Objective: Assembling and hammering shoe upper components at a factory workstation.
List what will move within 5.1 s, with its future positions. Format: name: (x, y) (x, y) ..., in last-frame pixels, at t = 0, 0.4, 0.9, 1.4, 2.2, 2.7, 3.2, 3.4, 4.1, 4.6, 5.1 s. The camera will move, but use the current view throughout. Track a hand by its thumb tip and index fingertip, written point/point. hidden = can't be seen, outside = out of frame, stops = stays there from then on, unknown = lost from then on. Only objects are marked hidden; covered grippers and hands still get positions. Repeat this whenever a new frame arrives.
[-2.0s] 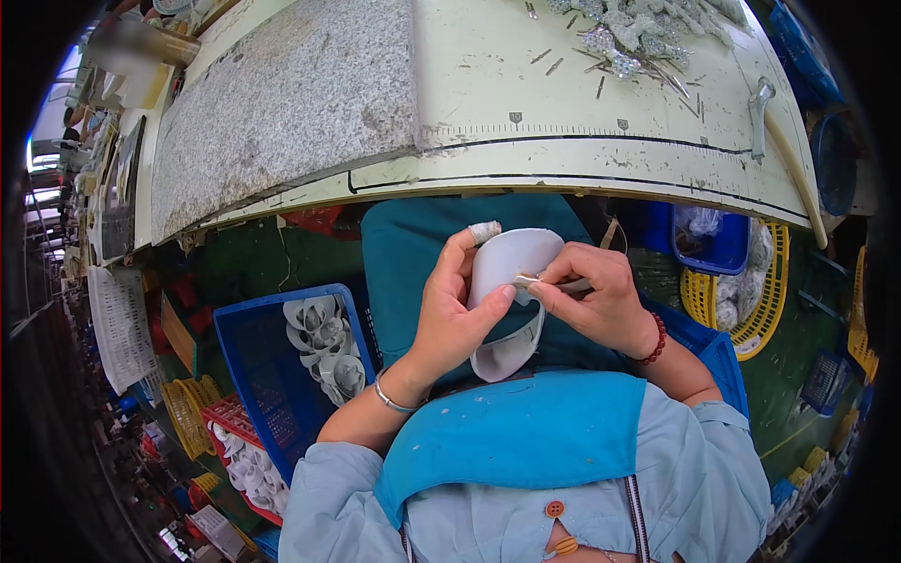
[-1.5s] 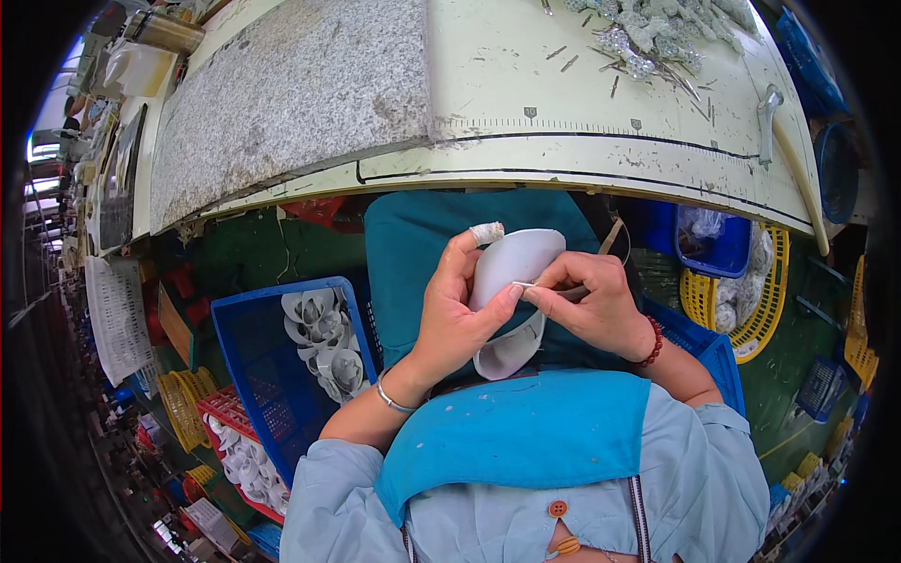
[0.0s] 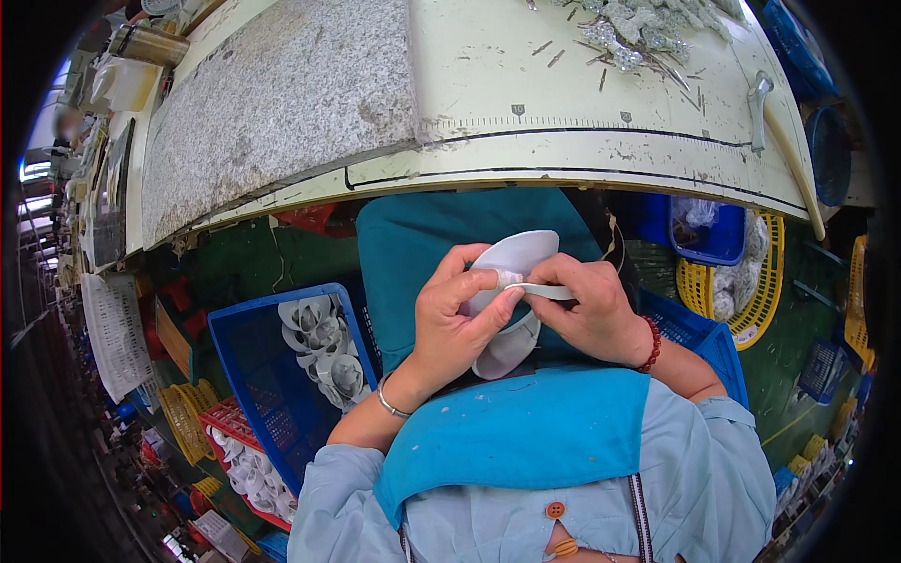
white shoe upper: (512, 274) (506, 274) (505, 275) (497, 278) (485, 276) (485, 279) (486, 275) (486, 276) (487, 278) (488, 295) (367, 295)
long white tape with tan backing: (543, 290) (541, 286) (538, 287) (529, 286) (509, 285) (517, 289) (524, 287) (524, 288) (527, 291) (531, 302) (546, 271)
left hand: (519, 298)/(517, 275) (515, 292)/(512, 273) (503, 293)/(503, 275) (498, 294)/(486, 253) (492, 290)/(486, 265) (500, 294)/(491, 258) (485, 282)/(483, 278) (489, 285)/(491, 273) (499, 293)/(496, 276) (505, 314)/(493, 298) (367, 300)/(358, 283)
right hand: (532, 297)/(539, 286) (542, 289)/(532, 259) (550, 307)/(543, 295) (540, 296)/(542, 299) (522, 292)/(525, 304) (513, 298)/(521, 305) (527, 300)/(538, 298) (526, 300)/(535, 299) (515, 299)/(528, 306) (516, 308)/(534, 316) (538, 278)/(557, 289)

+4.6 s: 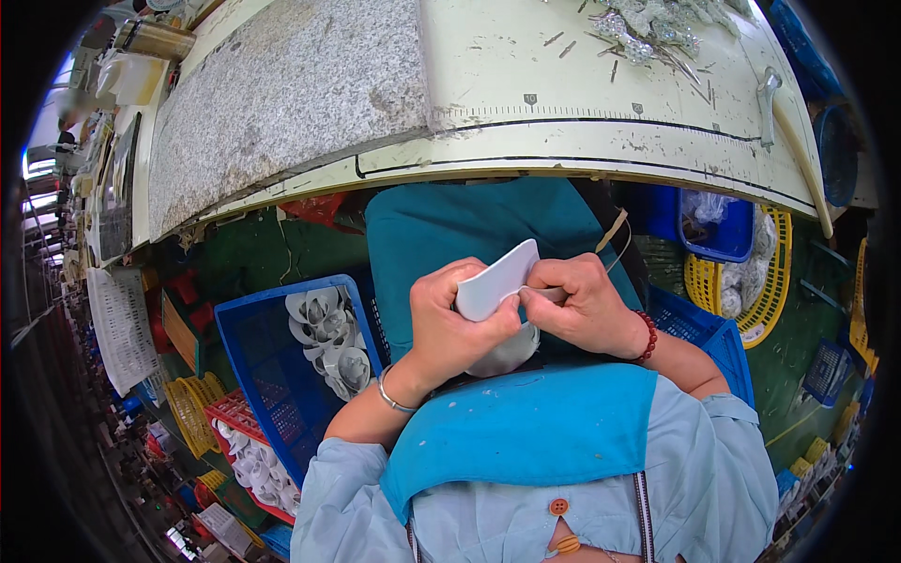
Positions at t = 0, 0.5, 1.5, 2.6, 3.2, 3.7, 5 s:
white shoe upper: (498, 286) (375, 286) hidden hidden hidden hidden hidden
long white tape with tan backing: (542, 293) (556, 263) (603, 323) (662, 306) (661, 295) (661, 300) (646, 296)
short tan backing paper strip: hidden hidden hidden (738, 308) (720, 286) (770, 249) (752, 216)
left hand: (515, 304)/(504, 288) (376, 291)/(366, 275) (597, 354)/(631, 308) (659, 309)/(646, 332) (661, 310)/(640, 322) (616, 290)/(603, 306) (595, 302)/(591, 299)
right hand: (527, 299)/(545, 307) (549, 269)/(567, 281) (612, 341)/(615, 323) (670, 318)/(687, 292) (677, 287)/(679, 287) (815, 249)/(804, 250) (699, 134)/(695, 119)

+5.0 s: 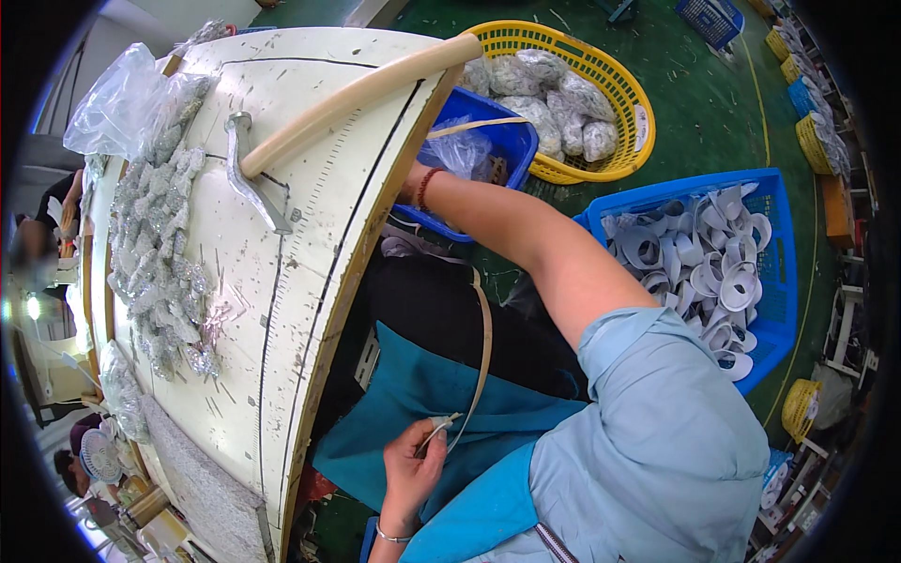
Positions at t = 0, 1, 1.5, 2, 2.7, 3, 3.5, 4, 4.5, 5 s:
long white tape with tan backing: (486, 352) (489, 349) (464, 348) (418, 337) (391, 339) (352, 346) (297, 378) (291, 411) (310, 384) (352, 371)
short tan backing paper strip: (476, 125) (453, 134) stops
bunch of white shoe uppers: hidden hidden hidden hidden hidden hidden (602, 327) (607, 319) (648, 308) (711, 293)
left hand: (444, 430)/(445, 424) (452, 418)/(452, 409) (407, 412)/(405, 399) (350, 415)/(344, 404) (339, 432)/(330, 426) (306, 475)/(303, 471) (290, 530)/(286, 528) (296, 559)/(294, 558) (320, 524)/(306, 516) (320, 472)/(294, 456)
right hand: (357, 176)/(342, 172) (494, 193)/(487, 184) (595, 322)/(603, 311) (657, 320)/(681, 318) (657, 324)/(661, 319) (629, 336)/(631, 331) (596, 376)/(600, 340) (612, 338)/(610, 320) (651, 323)/(654, 311) (731, 298)/(731, 288)

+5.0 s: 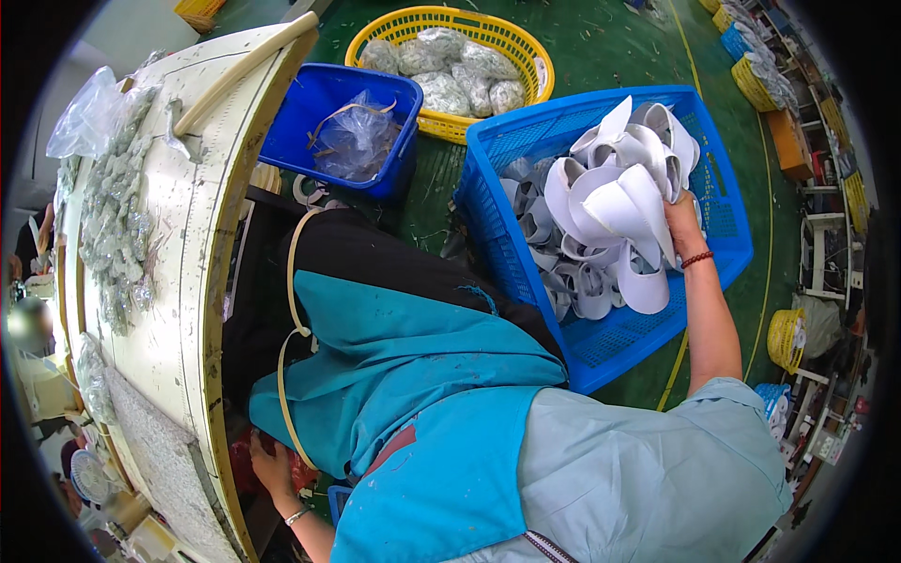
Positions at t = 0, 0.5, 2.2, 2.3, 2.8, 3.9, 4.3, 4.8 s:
long white tape with tan backing: (291, 338) (294, 332) (317, 316) (320, 307) (319, 309) (319, 308) (319, 308) (319, 299)
bunch of white shoe uppers: (622, 194) (640, 132) (81, 258) (76, 237) (81, 248) (61, 289) (68, 295) (77, 308)
left hand: (273, 443)/(248, 429) (255, 439)/(237, 424) (327, 336)/(318, 322) (326, 330)/(314, 311) stops
right hand: (648, 196)/(647, 189) (692, 154)/(679, 143) (83, 260)/(78, 264) (82, 241)/(80, 243) (86, 230)/(76, 218) unknown

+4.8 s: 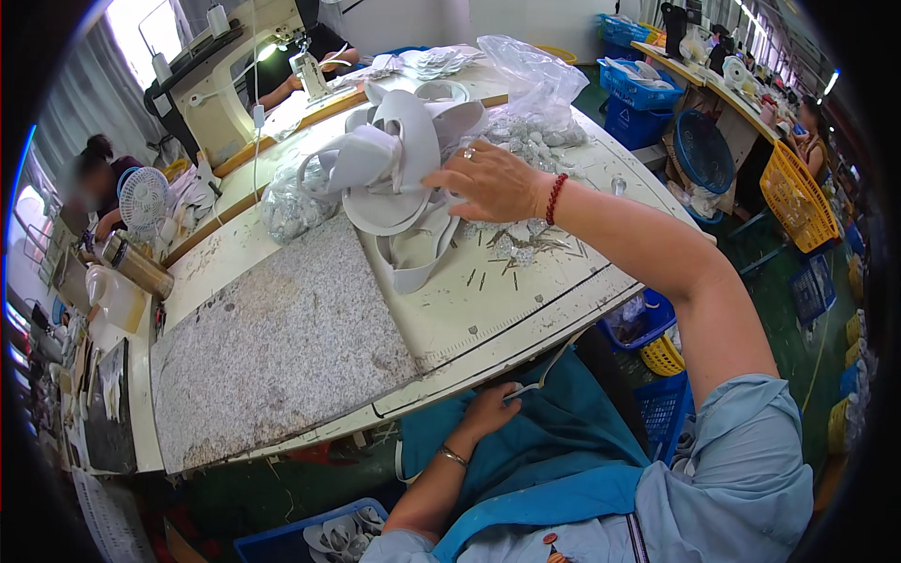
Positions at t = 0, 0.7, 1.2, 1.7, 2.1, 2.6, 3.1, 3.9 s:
long white tape with tan backing: (539, 381) (539, 371) (526, 350) (524, 341) (518, 327) (513, 330) (518, 352) (487, 367)
bunch of white shoe uppers: hidden hidden (697, 481) (693, 487) (695, 483) (688, 478) (671, 472) (719, 437)
left hand: (520, 403)/(518, 386) (509, 413)/(507, 394) (498, 409)/(496, 400) (498, 411)/(491, 400) (491, 414)/(485, 402) (493, 420)/(486, 407) (497, 429)/(488, 417) (411, 455)/(408, 463)
right hand: (455, 207)/(430, 176) (725, 375)/(729, 366) (658, 486)/(671, 487) (664, 468)/(685, 482) (658, 476)/(686, 476) (651, 462)/(675, 466) (649, 470)/(668, 462) (711, 463)/(718, 459)

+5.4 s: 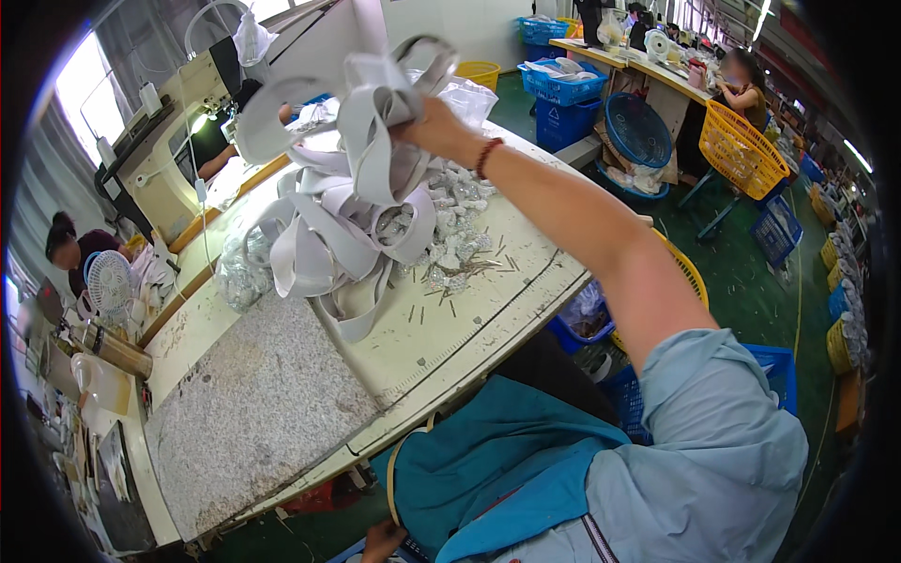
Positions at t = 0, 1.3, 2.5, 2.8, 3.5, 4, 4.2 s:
long white tape with tan backing: (391, 472) (399, 441) (554, 321) (532, 336) (499, 376) (460, 419) (436, 442)
bunch of white shoe uppers: (359, 115) (361, 155) stops
white shoe upper: hidden hidden hidden hidden (574, 385) (603, 377) (612, 365)
white shoe upper: hidden hidden hidden hidden (463, 281) (455, 282) (431, 299)
left hand: (399, 530)/(395, 521) (392, 501)/(383, 488) (552, 333)/(562, 315) (526, 347)/(537, 331) (579, 320)/(588, 303) (475, 335)/(482, 307) (426, 355)/(435, 329)
right hand: (386, 141)/(382, 111) (647, 317)/(635, 322) (591, 345)/(592, 349) (602, 350)/(600, 352) (576, 384)/(573, 392) (620, 384)/(617, 384) (623, 374)/(620, 371)

